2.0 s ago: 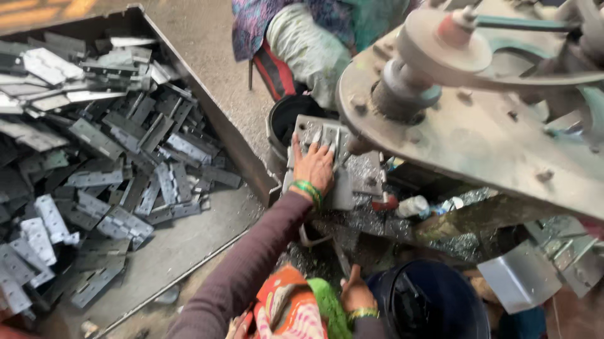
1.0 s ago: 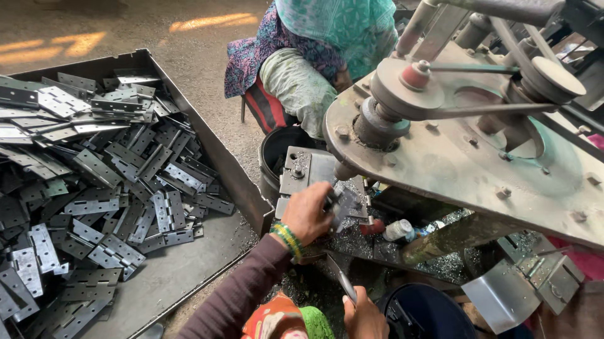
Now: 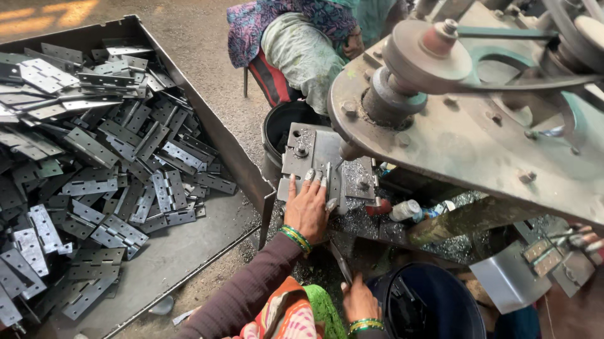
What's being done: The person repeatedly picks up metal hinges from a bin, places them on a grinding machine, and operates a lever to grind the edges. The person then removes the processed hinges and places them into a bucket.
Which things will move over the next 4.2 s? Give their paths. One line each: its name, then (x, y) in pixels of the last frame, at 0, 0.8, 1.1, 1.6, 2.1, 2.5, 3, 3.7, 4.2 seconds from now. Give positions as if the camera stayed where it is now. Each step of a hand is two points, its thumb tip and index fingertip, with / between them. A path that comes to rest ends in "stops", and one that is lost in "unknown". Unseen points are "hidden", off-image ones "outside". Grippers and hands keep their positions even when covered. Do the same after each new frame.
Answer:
metal machine lever: (343, 265) (349, 261) (339, 266) (342, 261) (349, 255) (345, 266) (356, 255) (356, 259) (351, 265)
steel hinge: (327, 185) (323, 180) (327, 172) (325, 161) (325, 150) (330, 150) hidden hidden hidden
steel hinge: (170, 190) (170, 190) (170, 190) (170, 190) (170, 190) (170, 190) (170, 190) (171, 191) (249, 201)
left hand: (326, 208)/(323, 181) (315, 203)/(319, 184) (318, 195)/(320, 180) (320, 185)/(320, 173) (322, 171)/(322, 166) (323, 185)/(325, 178) (332, 200)/(328, 178) (184, 201)/(170, 202) (267, 206)/(263, 193)
right hand: (345, 286)/(357, 274) (350, 279)/(363, 269) (338, 281)/(352, 269) (346, 278)/(355, 273) (351, 275)/(362, 271) (341, 280)/(357, 265) (353, 262)/(363, 249) (355, 269)/(361, 260) (351, 279)/(359, 273)

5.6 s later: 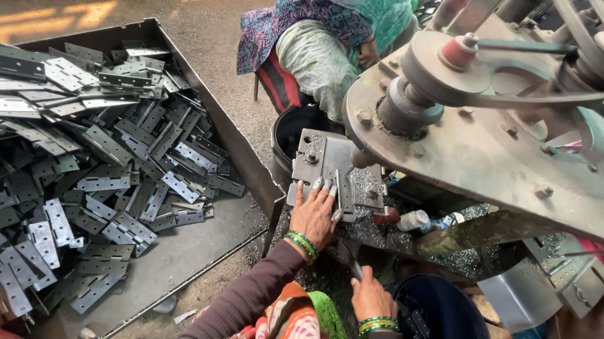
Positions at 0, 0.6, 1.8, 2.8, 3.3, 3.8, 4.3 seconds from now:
metal machine lever: (354, 266) (355, 264) (354, 265) (355, 261) (348, 272) (346, 273) (343, 276)
steel hinge: (337, 192) (337, 180) (335, 170) (334, 167) (336, 167) (335, 157) (337, 157)
left hand: (337, 214)/(332, 193) (326, 194)/(331, 177) (329, 187)/(328, 172) (325, 188)/(326, 177) (326, 185)/(328, 175) (333, 171)/(336, 159) (333, 175)/(333, 167)

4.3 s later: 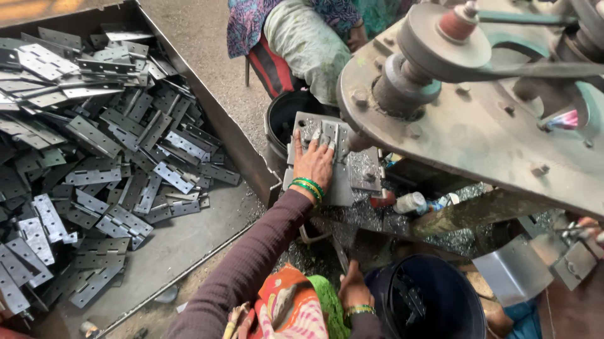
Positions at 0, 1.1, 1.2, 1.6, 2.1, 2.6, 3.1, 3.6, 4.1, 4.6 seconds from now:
metal machine lever: (342, 258) (353, 244) (352, 244) (354, 246) (342, 258) (339, 256) (343, 251) (352, 247) (352, 251) (342, 256)
steel hinge: (332, 140) (353, 175) (339, 174) (329, 178) (327, 173) (327, 171) (330, 162) (331, 153) (330, 147) (332, 140)
left hand: (329, 159)/(329, 151) (341, 187)/(345, 174) (339, 180)/(336, 169) (333, 198)/(323, 171) (333, 190)/(326, 167) (315, 193)/(322, 174) (324, 183)/(326, 165) (322, 174)/(324, 163) stops
right hand: (344, 273)/(354, 261) (353, 259)/(363, 254) (353, 259)/(363, 254) (354, 262)/(365, 255) (342, 274)/(355, 260) (339, 271)/(350, 261) (349, 271)/(358, 266) (354, 267)/(363, 261) (355, 273)/(364, 269) (345, 278)/(355, 266)

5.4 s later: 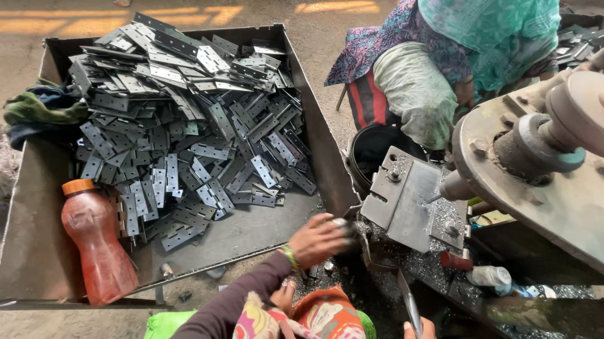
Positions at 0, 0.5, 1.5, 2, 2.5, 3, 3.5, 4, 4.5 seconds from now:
metal machine lever: (410, 301) (409, 313) (406, 314) (404, 316) (401, 311) (406, 294) (405, 303) (392, 307) (387, 310)
steel hinge: (299, 180) (299, 180) (289, 205) (294, 207) (414, 231) (411, 218) (409, 211) (414, 205) (416, 195)
left hand: (336, 249)/(350, 239) (315, 240)/(327, 240) (291, 219)/(288, 210) (291, 210)/(284, 205) (404, 234)/(395, 207) (408, 240)/(402, 209) (400, 235)/(400, 210) (396, 223)/(403, 203) (397, 218)/(404, 202)
right hand: (406, 309)/(418, 303) (409, 329)/(418, 323) (401, 333)/(414, 327) (399, 331)/(410, 326) (396, 330)/(406, 325) (403, 309)/(414, 309) (399, 320)/(412, 318) (387, 312)/(398, 323) (383, 317)/(391, 328)

